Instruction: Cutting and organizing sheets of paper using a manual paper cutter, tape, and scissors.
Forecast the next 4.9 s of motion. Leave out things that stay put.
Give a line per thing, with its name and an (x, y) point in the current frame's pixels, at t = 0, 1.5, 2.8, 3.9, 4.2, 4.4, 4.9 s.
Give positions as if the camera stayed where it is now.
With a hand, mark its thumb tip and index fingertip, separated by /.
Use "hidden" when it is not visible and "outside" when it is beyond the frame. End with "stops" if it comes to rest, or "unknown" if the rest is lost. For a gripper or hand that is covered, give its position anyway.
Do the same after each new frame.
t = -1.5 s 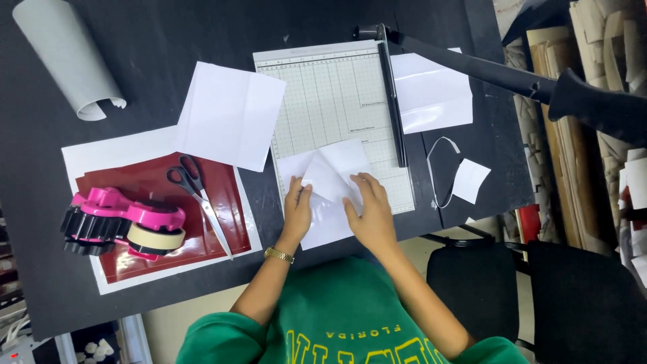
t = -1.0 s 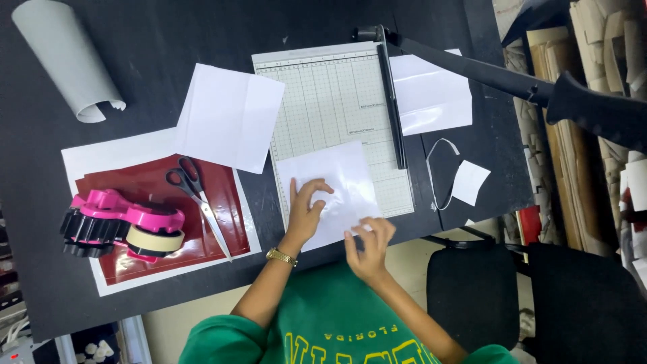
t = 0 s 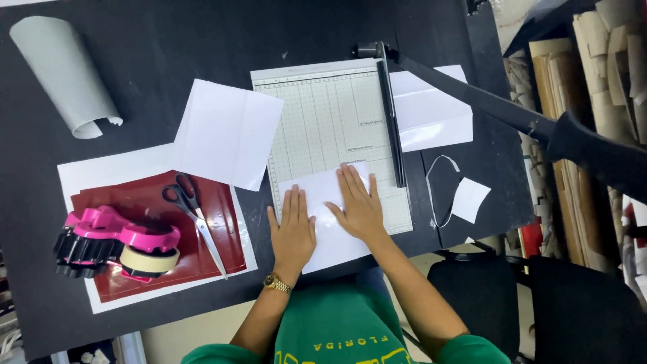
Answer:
glossy white sheet: (326, 216) (326, 216) (322, 217) (157, 242) (161, 247) (139, 246) (136, 238)
pink tape dispenser: (117, 244) (117, 244) (117, 244) (131, 234) (88, 232) (44, 234) (18, 241)
left hand: (312, 216)/(303, 191) (314, 200)/(303, 175) (144, 283)/(123, 285) (114, 240)/(134, 214) (73, 271)/(59, 222) (39, 280)/(8, 235) (31, 293)/outside
right hand: (324, 203)/(337, 171) (329, 230)/(331, 196) (351, 237)/(339, 232) (227, 270)/(192, 268) (210, 277)/(178, 277) (179, 279)/(145, 280) (160, 279)/(143, 272)

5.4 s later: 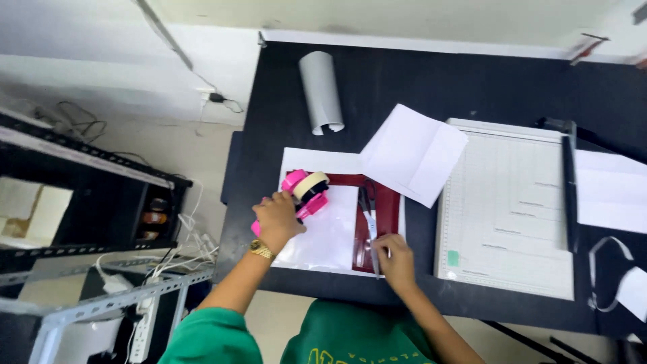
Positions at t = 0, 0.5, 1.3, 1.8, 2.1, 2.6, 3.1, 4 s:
creased white sheet: (412, 155) (412, 155) (447, 183) (477, 238) (485, 201) (491, 207) hidden hidden
creased glossy white sheet: (613, 192) (613, 192) (593, 197) (567, 266) (495, 254) (501, 263) (504, 261) (522, 225)
left hand: (300, 224)/(283, 201) (402, 214)/(393, 208) (430, 218)/(412, 205) (443, 263)/(435, 236) (477, 251)/(443, 234) (470, 266)/(441, 241) (472, 264)/(443, 238) (474, 238)/(460, 226)
right hand: (376, 246)/(374, 247) (545, 270)/(544, 272) (620, 204)/(632, 218) (603, 284)/(600, 269) (515, 265)/(523, 245) (449, 240)/(444, 210) (461, 211)/(465, 184) (536, 229)/(530, 227)

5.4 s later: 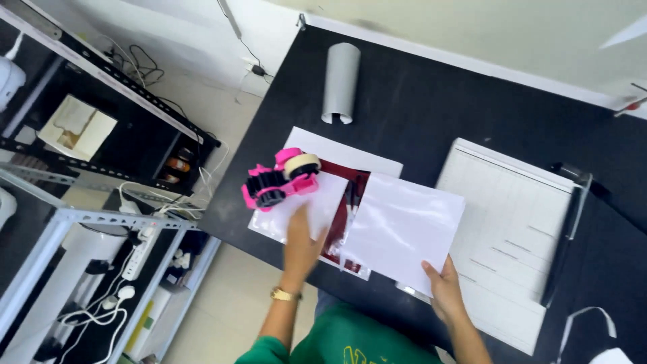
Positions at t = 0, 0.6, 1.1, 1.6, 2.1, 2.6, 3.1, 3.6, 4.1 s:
creased glossy white sheet: (402, 233) (335, 220) (302, 206) (306, 205) (309, 200) stops
pink tape dispenser: (281, 179) (283, 174) (264, 156) (297, 180) (291, 178) stops
black-handled scissors: (351, 212) hidden hidden (351, 209) (366, 210) (381, 205) (385, 196) (392, 193) (392, 193)
curled silver vinyl sheet: (341, 83) (341, 83) (341, 83) (341, 83) (341, 83) (341, 83) (341, 83) (341, 83) (361, 70)
left hand: (327, 226)/(308, 202) (268, 205)/(254, 161) (258, 193)/(229, 157) (288, 212)/(269, 175) (292, 227)/(252, 189) (336, 252)/(330, 211) (316, 249)/(328, 244) (340, 150)/(352, 123) (342, 62)/(351, 53)
right hand: (424, 262)/(432, 245) (351, 250)/(369, 238) (321, 231)/(344, 219) (322, 220)/(334, 215) (364, 227)/(370, 226) (370, 228)/(385, 213) (372, 222)/(385, 204) (358, 233)/(362, 218) (405, 275)/(404, 302)

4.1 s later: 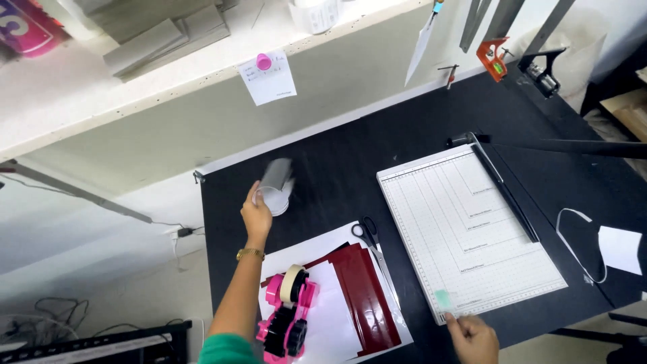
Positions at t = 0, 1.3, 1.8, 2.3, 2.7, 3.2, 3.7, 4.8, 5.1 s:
curled silver vinyl sheet: (275, 186) (491, 238) (472, 274) (465, 274) (469, 267) (459, 257) (463, 263) (483, 257) (483, 255)
left hand: (257, 193)/(259, 181) (476, 270)/(473, 263) (404, 278)/(403, 250) (477, 334)/(478, 300) (481, 307)/(481, 307) (495, 309)/(467, 280) (503, 303)/(475, 283) (478, 259)/(478, 262) (460, 256)/(463, 254)
right hand: (447, 315)/(468, 341) (505, 233)/(484, 228) (498, 308)/(478, 304) (499, 315)/(485, 303) (510, 302)/(503, 301) (490, 274)/(483, 279) (485, 300)/(483, 276) (482, 279)/(484, 268) (496, 263)/(496, 247)

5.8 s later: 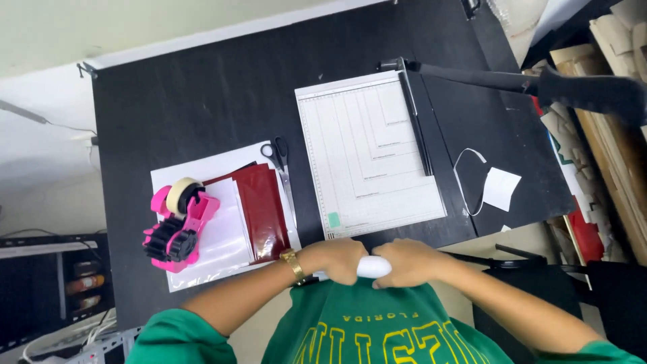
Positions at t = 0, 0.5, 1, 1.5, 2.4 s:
curled silver vinyl sheet: (370, 267) (372, 271) (369, 271) (364, 260) (352, 241)
left hand: (351, 279)/(354, 277) (355, 271)/(362, 267) (352, 278)/(357, 273) (352, 270)/(352, 267) (350, 264)/(346, 262)
right hand: (375, 284)/(379, 269) (379, 284)/(378, 280) (375, 278)/(379, 268) (375, 267)/(374, 254) (366, 228)/(362, 228)

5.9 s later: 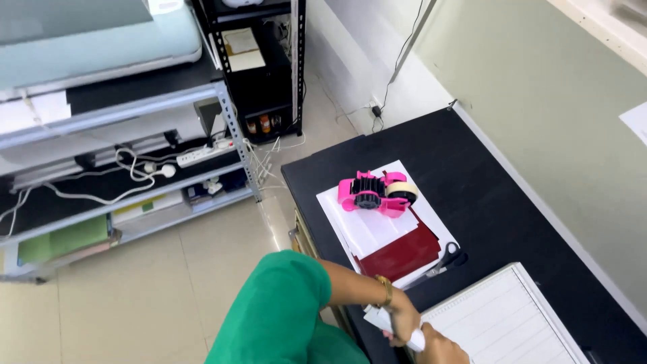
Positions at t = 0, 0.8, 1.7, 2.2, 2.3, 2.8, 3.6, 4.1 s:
curled silver vinyl sheet: (412, 337) outside (420, 335) (438, 321) (440, 324) (460, 330) (438, 330) (440, 330)
left hand: (393, 339)/(393, 339) outside/(413, 361) (410, 341)/(413, 332) (423, 317)/(424, 316) (434, 310)/(439, 313) (447, 307)/(457, 310) (427, 343)/(430, 334) (424, 339)/(423, 335)
right hand: (415, 343)/(427, 332) outside (426, 338)/(430, 330) (448, 330)/(448, 326) (443, 341)/(443, 334) (460, 351)/(457, 338) (463, 336)/(460, 335) (459, 337)/(457, 332)

